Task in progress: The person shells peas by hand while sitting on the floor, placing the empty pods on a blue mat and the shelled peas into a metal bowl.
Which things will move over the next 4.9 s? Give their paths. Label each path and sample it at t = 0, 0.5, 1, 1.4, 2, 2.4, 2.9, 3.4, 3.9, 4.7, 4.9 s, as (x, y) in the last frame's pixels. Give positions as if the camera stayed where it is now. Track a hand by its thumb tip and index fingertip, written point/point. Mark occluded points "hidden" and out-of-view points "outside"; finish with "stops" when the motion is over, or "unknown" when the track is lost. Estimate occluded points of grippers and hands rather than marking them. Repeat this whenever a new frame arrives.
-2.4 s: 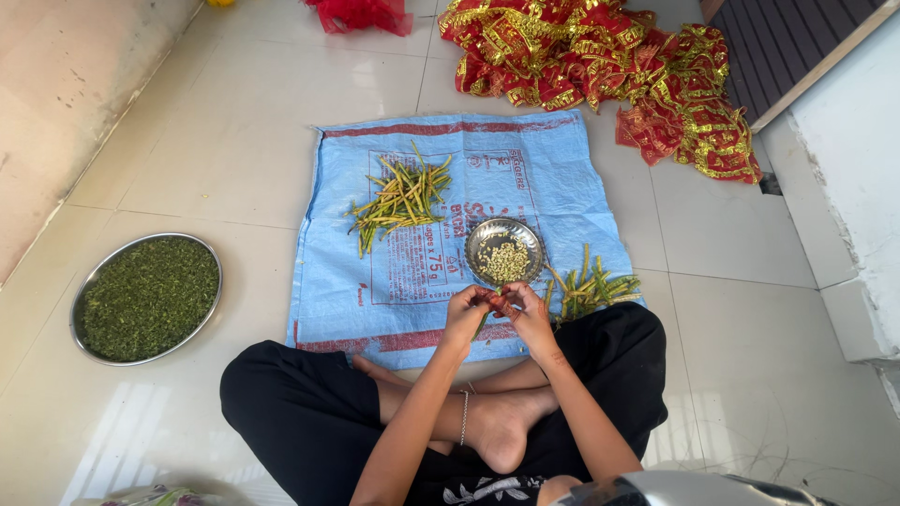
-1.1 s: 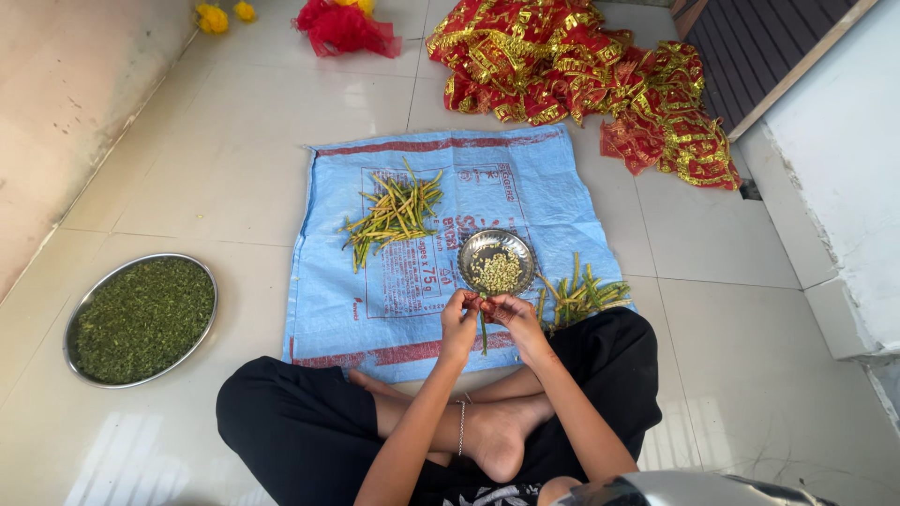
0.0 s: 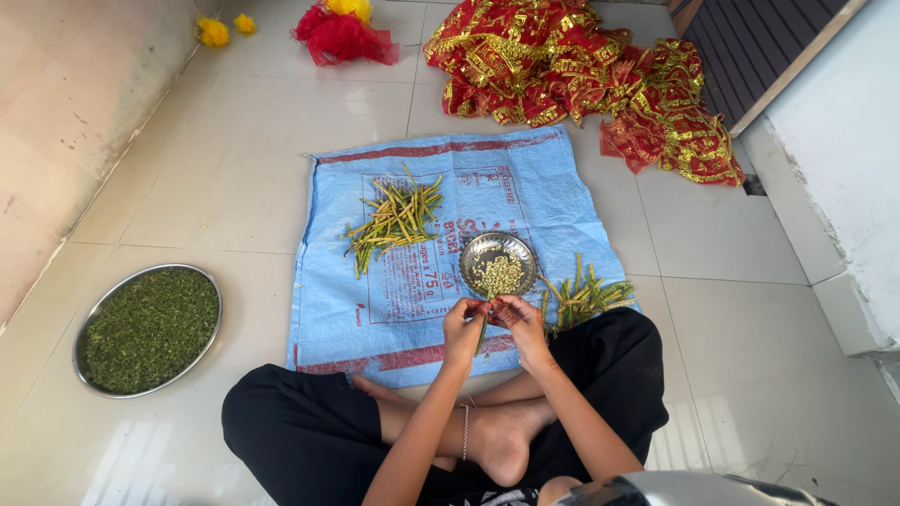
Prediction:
right hand: (499, 306)/(494, 301) (496, 307)/(490, 307) (500, 307)/(492, 309) (510, 266)/(511, 254) (487, 320)/(486, 316) (490, 317)/(487, 319) (512, 295)/(501, 293) (483, 308)/(482, 316) (486, 314)/(483, 318) stops

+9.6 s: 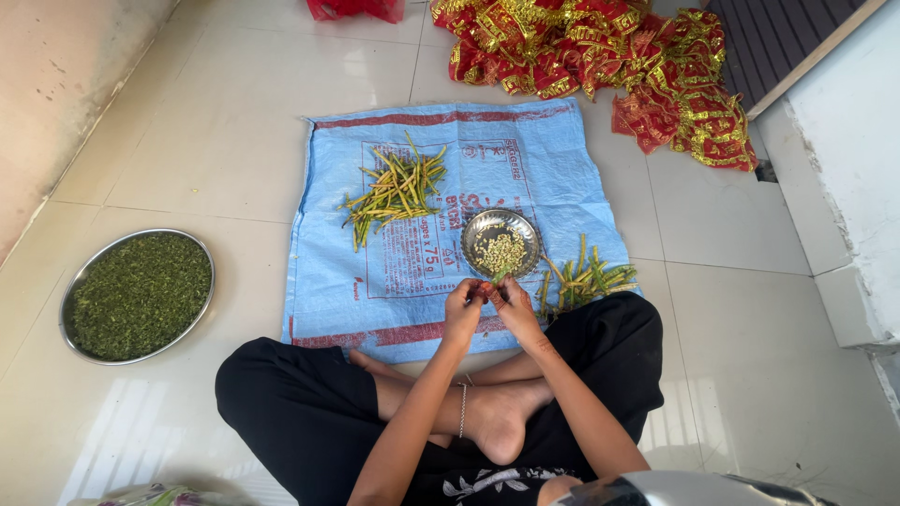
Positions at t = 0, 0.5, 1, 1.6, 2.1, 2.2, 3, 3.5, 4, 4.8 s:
green pea pod: (494, 284) (490, 284) (492, 282) (491, 287) (489, 286) (484, 284) (485, 284) (479, 281) (485, 279) (472, 264)

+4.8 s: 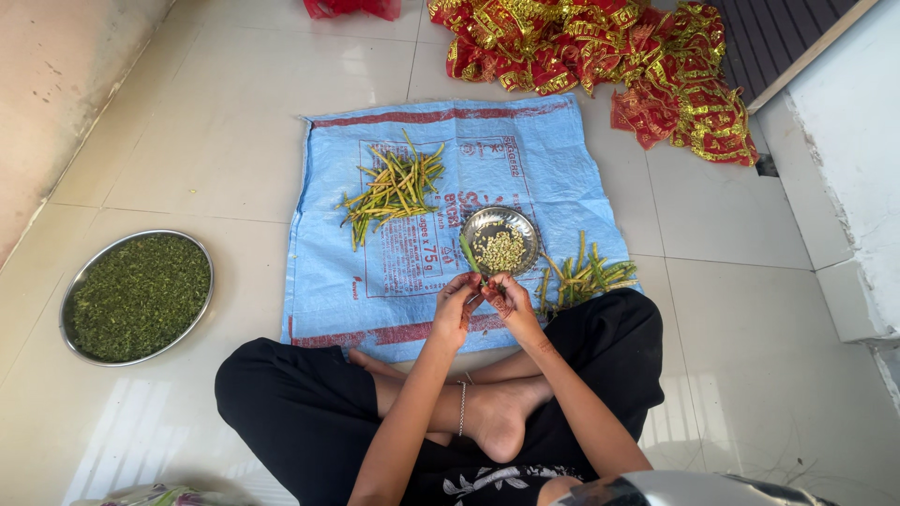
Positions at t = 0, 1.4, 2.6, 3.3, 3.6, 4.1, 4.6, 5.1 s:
green pea pod: (472, 261) (481, 266) (484, 270) (496, 276) stops
left hand: (473, 280)/(476, 278) (480, 282)/(485, 281) (483, 283)/(483, 285) (496, 296)/(492, 298) stops
right hand: (486, 294)/(489, 291) (493, 283)/(487, 297) (511, 277)/(501, 280) (499, 285)/(494, 286) (498, 282)/(497, 288) (496, 280)/(494, 294) (497, 285)/(496, 292) (511, 280)/(505, 279)

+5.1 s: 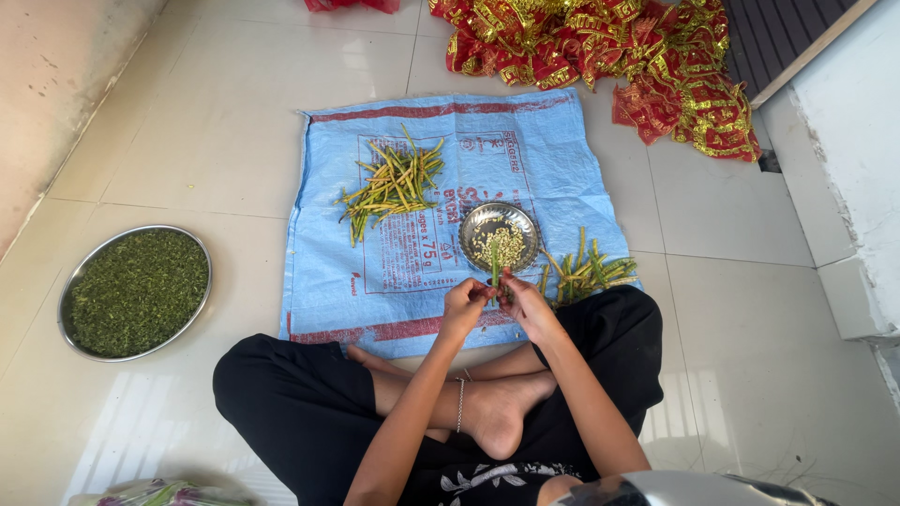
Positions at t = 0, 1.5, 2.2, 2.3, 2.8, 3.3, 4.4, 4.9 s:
green pea pod: (495, 268) (494, 265) (517, 289) (523, 299) hidden hidden hidden hidden
handful of shelled peas: hidden hidden (541, 277) (546, 276) (505, 299) (463, 323) hidden hidden
left hand: (491, 289)/(487, 294) (490, 290)/(490, 291) (509, 298)/(505, 297) (521, 303)/(524, 298) (470, 283)/(506, 267) (449, 285)/(476, 272) (416, 310)/(477, 285) (431, 299)/(494, 279)
right hand: (511, 276)/(505, 276) (495, 284)/(498, 294) (556, 265)/(541, 261) (562, 264)/(543, 258) (469, 319)/(466, 305) (512, 291)/(503, 268) (403, 302)/(448, 276) (449, 287)/(497, 268)

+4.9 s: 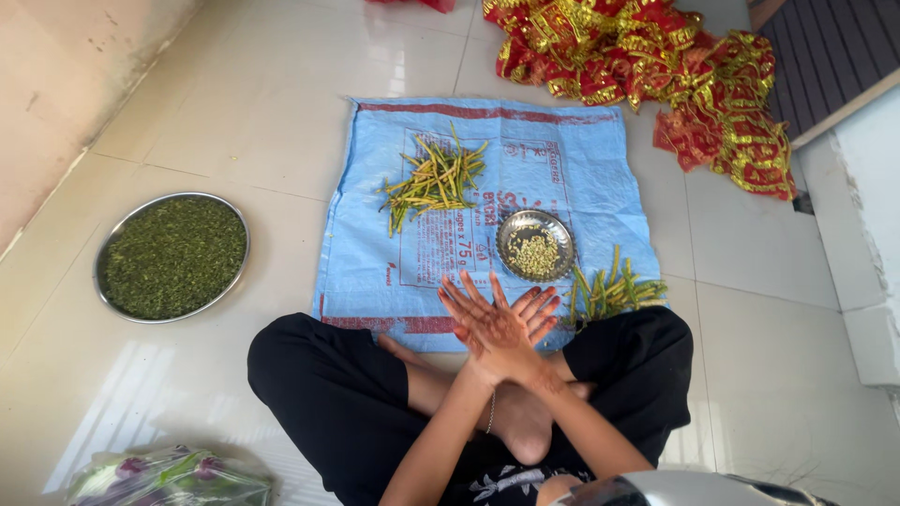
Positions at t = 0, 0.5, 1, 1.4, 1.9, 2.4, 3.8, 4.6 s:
left hand: (471, 301)/(537, 288) (478, 290)/(526, 275) (467, 290)/(508, 274) (488, 293)/(508, 280) (484, 286)/(515, 270) (470, 281)/(518, 259) (452, 297)/(501, 245) (458, 286)/(501, 255)
right hand: (493, 291)/(544, 278) (486, 291)/(523, 271) (483, 298)/(510, 277) (485, 283)/(480, 239) (595, 283)/(564, 254) (611, 313)/(583, 261) (461, 273)/(518, 238) (455, 329)/(439, 269)

